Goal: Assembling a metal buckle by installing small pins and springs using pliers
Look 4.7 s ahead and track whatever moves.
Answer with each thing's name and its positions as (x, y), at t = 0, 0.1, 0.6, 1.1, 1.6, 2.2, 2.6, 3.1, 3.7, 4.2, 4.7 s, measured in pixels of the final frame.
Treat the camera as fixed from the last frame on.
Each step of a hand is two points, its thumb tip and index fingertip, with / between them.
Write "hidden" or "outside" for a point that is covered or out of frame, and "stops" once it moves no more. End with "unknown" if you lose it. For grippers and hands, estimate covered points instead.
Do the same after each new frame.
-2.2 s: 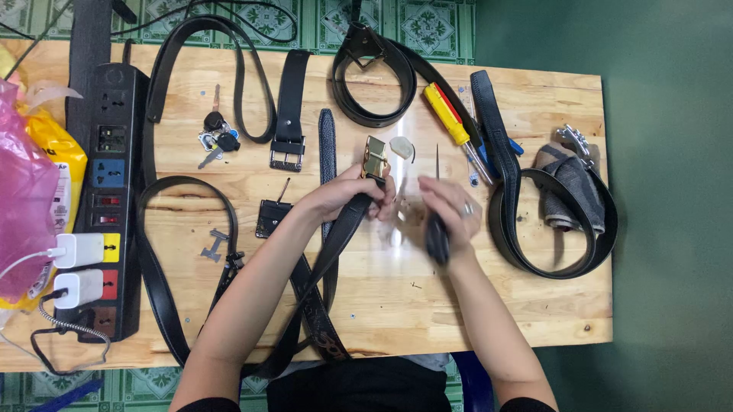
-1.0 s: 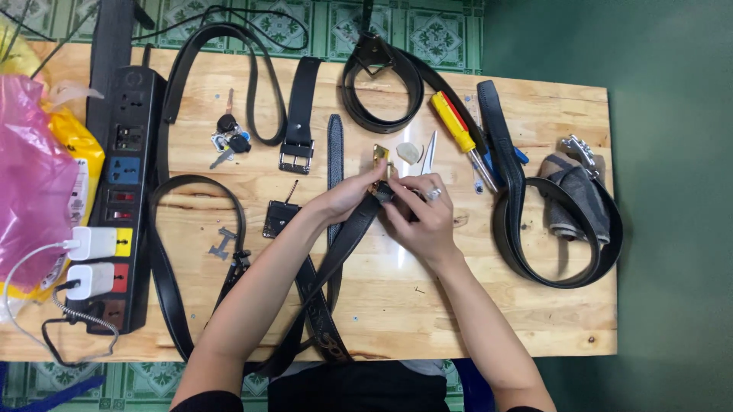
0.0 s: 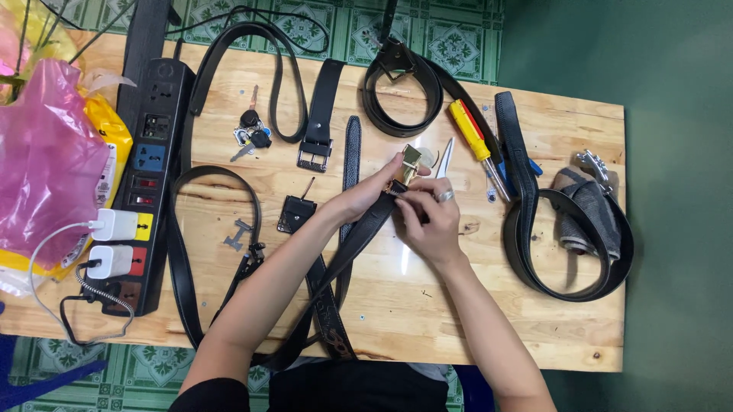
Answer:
gold metal belt buckle: (408, 167) (405, 167) (400, 165) (403, 167) (430, 169) (430, 159) (429, 164) (429, 161) (469, 162) (494, 157) (490, 165)
black leather belt strap: (339, 261) (339, 260) (337, 262) (338, 266) (338, 267) (344, 261) (348, 254) (347, 255) (343, 263) (364, 246) (371, 187)
left hand: (404, 146)/(429, 166) (401, 153)/(418, 170) (403, 155)/(415, 165) (416, 163)/(421, 177) (415, 173)/(416, 163) (412, 173)/(420, 170) (417, 186)/(420, 152) (414, 180)/(421, 172) (399, 186)/(401, 186) (406, 186)/(403, 164) (376, 60)/(362, 47)
right hand: (399, 194)/(404, 193) (393, 200)/(395, 202) (392, 200)/(391, 199) (399, 195)/(399, 197) (450, 180)/(454, 183) (436, 185)/(433, 181) (440, 181)/(438, 179) (424, 185)/(441, 168) (448, 175)/(470, 169) (466, 173)/(484, 166) (465, 181)/(483, 172)

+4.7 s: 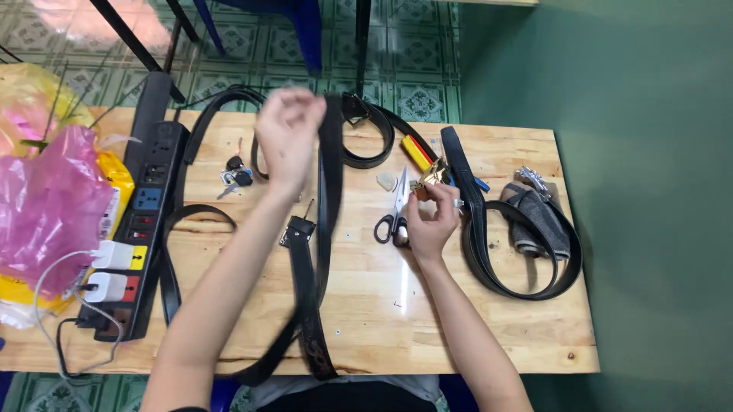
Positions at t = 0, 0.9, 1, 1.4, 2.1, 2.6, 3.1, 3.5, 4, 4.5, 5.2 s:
gold metal belt buckle: (431, 177) (426, 174) (424, 173) (404, 176) (374, 179) (378, 177) (375, 183) (371, 182) (371, 185) (368, 188) (365, 188)
black leather belt strap: (329, 200) (355, 241) (358, 246) (363, 248) (353, 245) (354, 254) (353, 258) stops
left hand: (321, 100)/(309, 92) (369, 179)/(367, 167) (372, 184)/(368, 174) (371, 185)/(373, 173) (362, 174)/(372, 165) (373, 189)/(374, 158) (374, 190)/(373, 162) (366, 183)/(371, 161) (370, 191)/(367, 158) (362, 181)/(359, 152) (364, 182)/(359, 157)
right hand: (414, 194)/(425, 183) (409, 189)/(421, 178) (407, 189)/(420, 180) (392, 191)/(400, 182) (384, 195)/(377, 184) (378, 197)/(376, 189) (378, 203)/(375, 195) (375, 205)/(372, 197) (374, 209)/(374, 199) (371, 209)/(369, 196) (367, 208)/(368, 196)

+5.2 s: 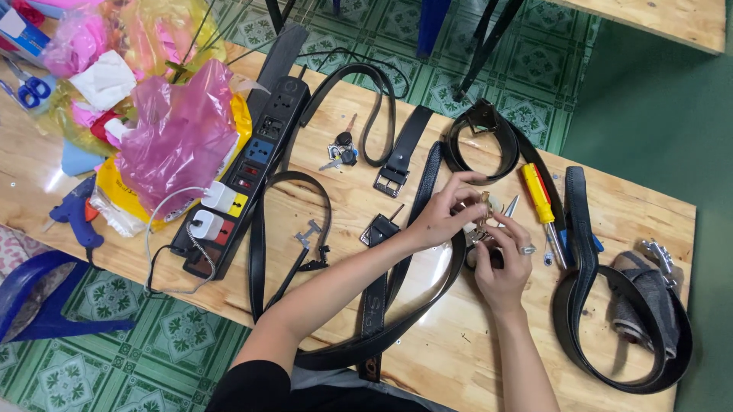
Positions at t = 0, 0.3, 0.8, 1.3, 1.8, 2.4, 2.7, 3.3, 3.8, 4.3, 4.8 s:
gold metal belt buckle: (483, 214) (482, 212) (481, 215) (484, 211) (483, 204) (484, 221) (485, 213) (481, 216) (481, 206) (489, 203) (444, 159)
left hand: (485, 207)/(487, 178) (479, 198)/(485, 175) (485, 214)/(489, 181) (481, 200)/(487, 179) (478, 189)/(488, 174) (488, 205)/(501, 190) (484, 201)/(497, 187) (483, 206)/(499, 192) (475, 195)/(485, 178) (495, 239)/(496, 172) (443, 164)/(419, 132)
right hand: (480, 236)/(486, 224) (477, 236)/(483, 224) (480, 235)/(488, 222) (482, 234)/(489, 220) (479, 230)/(491, 215) (476, 235)/(488, 234) (474, 233)/(483, 230) (473, 232)/(490, 236) (467, 231)/(490, 223) (501, 230)/(502, 224) (459, 237)/(473, 232)

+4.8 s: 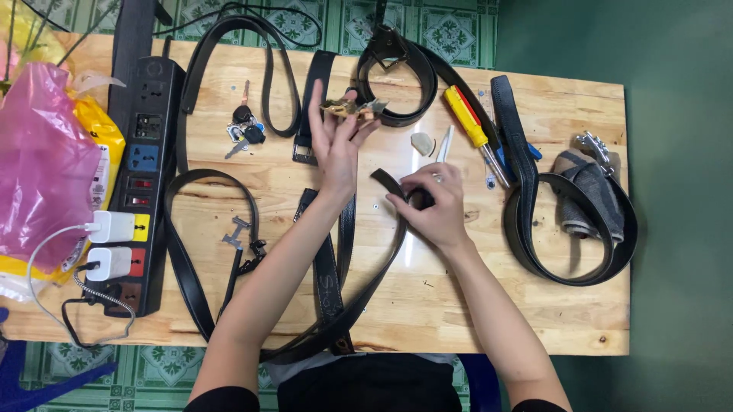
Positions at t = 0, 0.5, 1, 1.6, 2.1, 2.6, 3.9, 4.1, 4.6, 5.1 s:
gold metal belt buckle: (353, 109) (380, 116) (410, 145) (404, 149) (389, 129) (383, 125) (355, 109) (367, 116) stops
black leather belt strap: (393, 252) (406, 251) (415, 254) (423, 253) (410, 250) (407, 247) (400, 255) stops
blue-handled pliers: (517, 150) (517, 150) (517, 150) (517, 150) (517, 150) (517, 150) (517, 150) (517, 150) (517, 150) (498, 162)
left hand: (351, 115)/(317, 84) (367, 121)/(362, 85) (398, 145)/(403, 103) (403, 165)/(413, 113) (393, 154)/(379, 93) (385, 158)/(357, 88) (374, 126)/(357, 105) (385, 137)/(378, 114) (389, 142)/(387, 121) (384, 144)/(386, 124)
right hand: (390, 191)/(403, 181) (412, 192)/(409, 177) (407, 178)/(403, 177) (408, 185)/(408, 192) (440, 173)/(448, 163) (418, 171)/(420, 168) (423, 170)/(428, 169) (427, 169)/(426, 170) (427, 171)/(426, 172) (490, 162)/(491, 154)

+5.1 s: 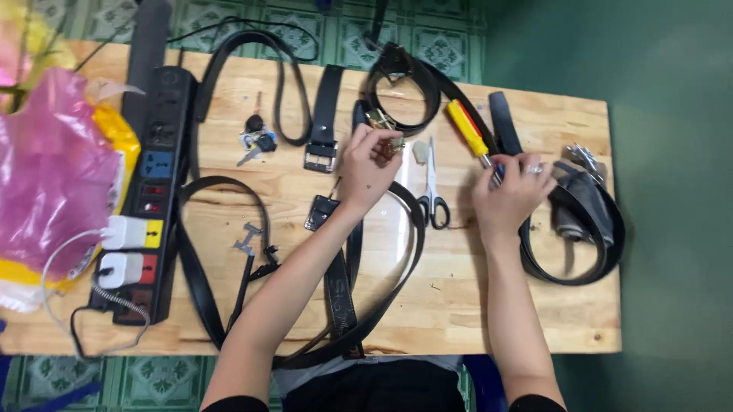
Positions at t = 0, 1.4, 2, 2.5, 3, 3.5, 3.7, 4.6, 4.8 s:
gold metal belt buckle: (385, 129) (393, 123) (414, 138) (419, 144) (408, 140) (420, 152) (417, 160) (424, 153) (427, 158)
blue-handled pliers: (499, 172) (470, 154) (454, 180) (447, 180) (460, 178) (447, 185) (447, 185) (437, 182) (434, 183)
left hand: (397, 154)/(399, 135) (400, 137)/(392, 119) (426, 165)/(419, 134) (431, 181)/(426, 139) (415, 161)/(416, 129) (410, 161)/(414, 132) (408, 156)/(411, 140) (425, 163)/(416, 154) (429, 165)/(420, 159)
right hand: (495, 170)/(496, 164) (482, 167)/(467, 167) (450, 185)/(457, 152) (442, 180)/(454, 150) (460, 176)/(467, 146) (441, 184)/(457, 151) (444, 183)/(457, 151) (426, 182)/(450, 156) (426, 180)/(450, 155)

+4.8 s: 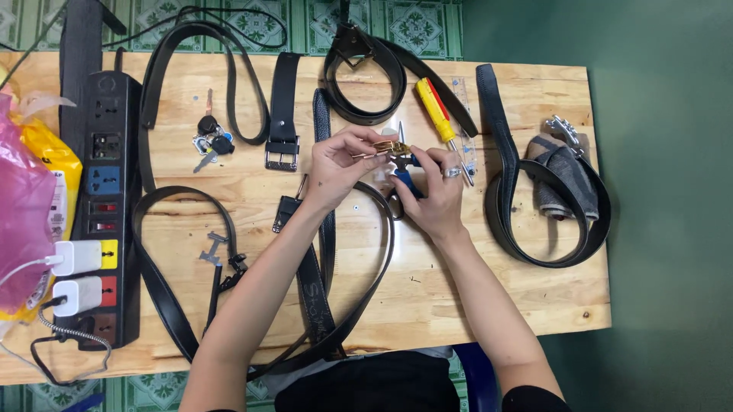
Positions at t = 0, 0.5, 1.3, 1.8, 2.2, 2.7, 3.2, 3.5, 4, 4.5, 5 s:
left hand: (391, 157)/(381, 151) (386, 153)/(376, 153) (384, 152)/(373, 154) (380, 146)/(379, 144) (378, 148)/(379, 144) (379, 141)/(383, 140) (370, 145)/(375, 140) (378, 150)/(378, 147) (380, 149)/(383, 147) (374, 149)/(377, 144) (367, 137)/(370, 130)
right hand: (391, 173)/(413, 145) (393, 171)/(413, 142) (391, 173)/(409, 144) (392, 174)/(400, 150) (394, 175)/(393, 159) (397, 171)/(400, 153) (395, 173)/(403, 146) (396, 175)/(405, 149) (394, 176)/(404, 150) (397, 173)/(396, 156) (402, 168)/(411, 150)

